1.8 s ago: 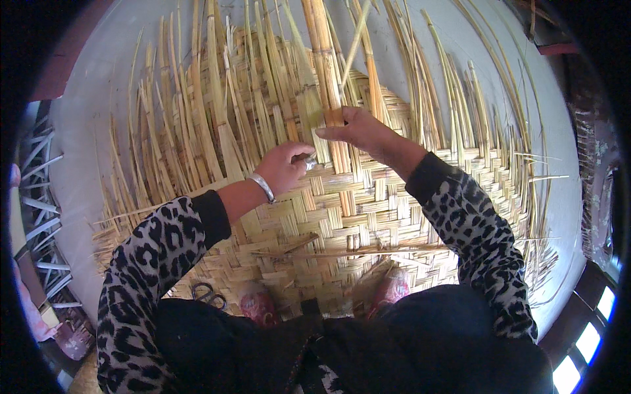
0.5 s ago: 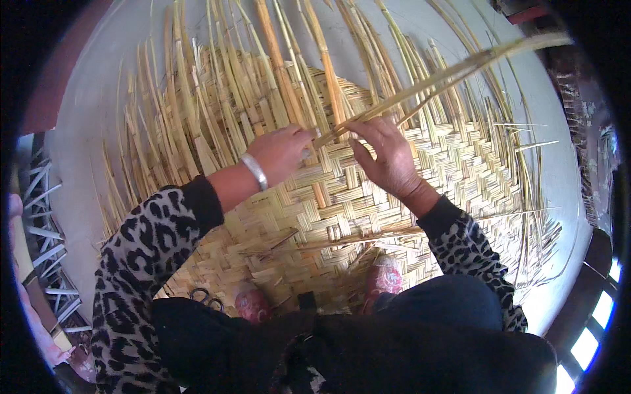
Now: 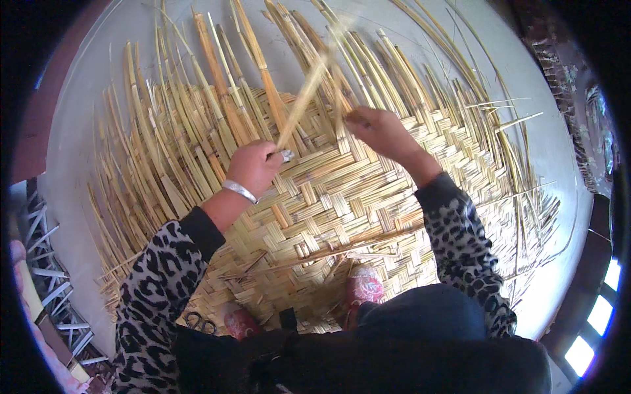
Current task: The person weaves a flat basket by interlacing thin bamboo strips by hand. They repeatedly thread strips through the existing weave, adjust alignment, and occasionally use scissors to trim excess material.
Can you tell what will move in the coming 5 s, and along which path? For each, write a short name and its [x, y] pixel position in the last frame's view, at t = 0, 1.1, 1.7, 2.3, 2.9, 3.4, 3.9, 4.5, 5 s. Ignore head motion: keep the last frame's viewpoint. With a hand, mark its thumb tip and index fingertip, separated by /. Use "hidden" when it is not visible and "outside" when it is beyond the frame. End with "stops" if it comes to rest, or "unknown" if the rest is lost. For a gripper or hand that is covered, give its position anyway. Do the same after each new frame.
flat pale bamboo strip: [308, 91] [251, 107] [372, 96] [405, 116] [408, 108] [414, 110] [352, 58] [326, 79] [422, 98]
left hand: [282, 156]/[273, 159] [277, 152]/[272, 158] [284, 157]/[282, 150] [310, 119]/[306, 110] [305, 123]/[295, 130] [342, 128]/[338, 110] [351, 119]/[341, 122] [345, 112]/[343, 118] [346, 128]/[346, 122]
right hand: [350, 127]/[347, 120] [313, 115]/[319, 109] [346, 106]/[340, 101] [360, 133]/[356, 124] [360, 131]/[356, 120] [385, 124]/[374, 121] [361, 97]/[357, 93] [348, 101]/[352, 98] [393, 111]/[391, 105]

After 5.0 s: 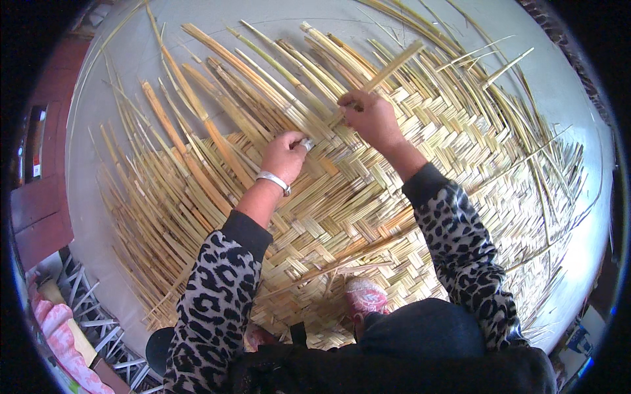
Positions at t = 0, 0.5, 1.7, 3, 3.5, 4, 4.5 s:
flat pale bamboo strip: [373, 83] [380, 91] [318, 67] [366, 56] [394, 78] [397, 84] [380, 65]
left hand: [304, 144]/[305, 136] [321, 135]/[323, 123] [334, 108]/[332, 117] [339, 112]/[340, 114] [327, 127]/[330, 119] [389, 96]/[380, 85] [386, 78]/[373, 81]
right hand: [342, 110]/[341, 103] [387, 89]/[375, 90] [344, 88]/[346, 78] [350, 79]/[349, 79] [379, 92]/[378, 86] [422, 70]/[409, 70] [387, 24]/[380, 47]

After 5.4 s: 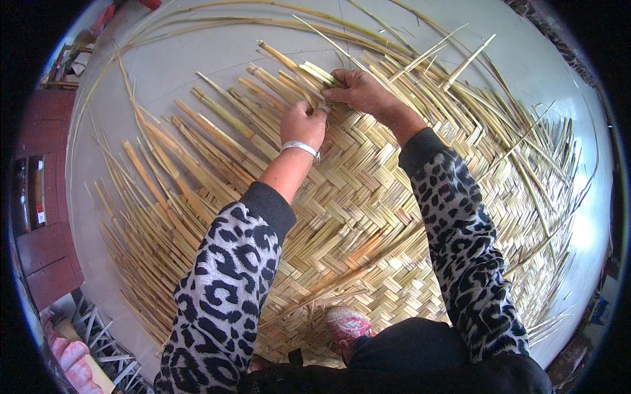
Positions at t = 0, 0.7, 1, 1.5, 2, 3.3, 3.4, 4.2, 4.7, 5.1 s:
flat pale bamboo strip: [310, 97] [318, 127] hidden hidden hidden hidden hidden hidden hidden hidden
flat pale bamboo strip: hidden hidden hidden [184, 316] [169, 340] [168, 292] [155, 279] [136, 271] [172, 341] [166, 340]
left hand: [322, 107]/[317, 111] [307, 126]/[309, 118] [201, 221]/[203, 212] [184, 317]/[177, 305] [183, 318]/[183, 319] [167, 293]/[176, 291] [168, 293]/[176, 291] [156, 312]/[157, 302] [180, 328]/[175, 321] [171, 336]/[168, 329]
right hand: [323, 95]/[325, 91] [335, 113]/[337, 96] [337, 120]/[337, 91] [329, 202]/[311, 184] [195, 294]/[190, 286] [177, 298]/[184, 292] [178, 297]/[185, 291] [183, 303]/[181, 294] [188, 299]/[179, 287] [179, 324]/[175, 318]

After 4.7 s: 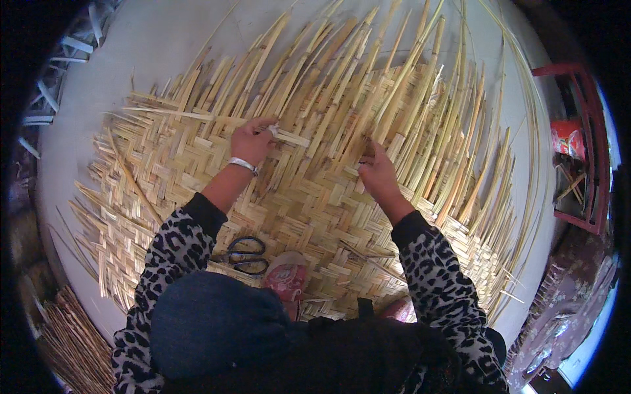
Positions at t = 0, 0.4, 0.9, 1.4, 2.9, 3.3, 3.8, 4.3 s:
flat pale bamboo strip: [232, 120] [234, 109] [315, 81] [329, 69] [244, 65] [270, 62] [289, 63] [183, 78]
left hand: [270, 133]/[276, 121] [249, 121]/[256, 109] [297, 97]/[291, 95] [305, 100]/[303, 99] [234, 95]/[234, 88] [254, 96]/[250, 92] [261, 100]/[254, 96] [213, 95]/[219, 86]
right hand: [363, 163]/[368, 143] [298, 141]/[299, 128] [303, 130]/[313, 135] [301, 130]/[310, 129] [251, 116]/[262, 118] [258, 114]/[261, 116] [262, 117]/[267, 111] [262, 124]/[264, 114]

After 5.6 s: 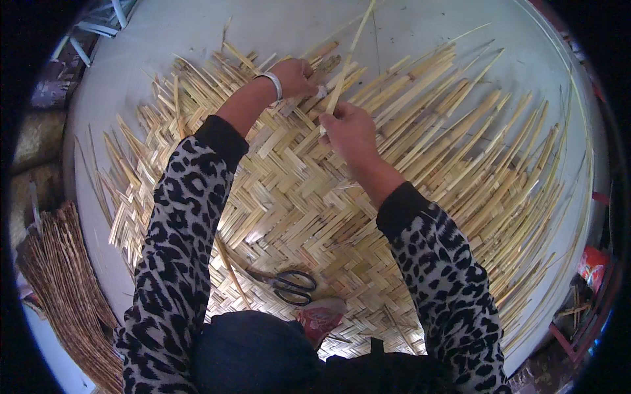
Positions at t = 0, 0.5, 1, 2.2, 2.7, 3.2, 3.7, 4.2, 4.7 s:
flat pale bamboo strip: [345, 69] [348, 71] [342, 93] [284, 95] [302, 112] hidden hidden hidden hidden
long thin bamboo strip: [396, 325] [396, 325] [396, 325] [396, 325] [396, 325] [396, 329] [431, 311] [459, 284] [431, 289]
left hand: [312, 90]/[308, 78] [313, 106]/[305, 96] [301, 104]/[305, 104] [272, 118]/[268, 96] [265, 113]/[266, 100] [326, 133]/[323, 120] [476, 349]/[485, 335] [483, 354]/[487, 354] [434, 349]/[432, 340]
right hand: [321, 114]/[324, 117] [324, 115]/[325, 114] [327, 116]/[329, 116] [313, 199]/[307, 179] [453, 312]/[455, 299] [418, 365]/[425, 357] [458, 366]/[460, 362] [484, 364]/[481, 357] [455, 363]/[457, 358]

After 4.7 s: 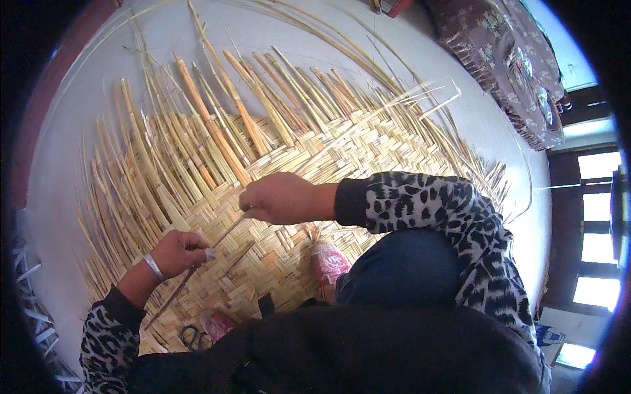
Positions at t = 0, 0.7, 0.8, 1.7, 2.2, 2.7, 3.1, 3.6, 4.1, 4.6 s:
long thin bamboo strip: [271, 196] [278, 191] [281, 187] [255, 178] [256, 189] [248, 186] [240, 184] [239, 195] [231, 170] [321, 140]
left hand: [209, 255]/[205, 254] [210, 244]/[201, 237] [208, 244]/[200, 236] [200, 241]/[198, 240] [188, 235]/[184, 230] [179, 226]/[173, 222] [173, 222]/[167, 224] [172, 236]/[166, 240] [140, 225]/[135, 224] [171, 195]/[169, 194]
right hand: [251, 216]/[254, 209] [260, 213]/[261, 206] [259, 208]/[262, 202] [258, 180]/[257, 169] [260, 192]/[270, 190] [267, 194]/[264, 185] [264, 181]/[266, 175] [256, 188]/[264, 181] [283, 153]/[287, 150] [274, 121]/[277, 123]

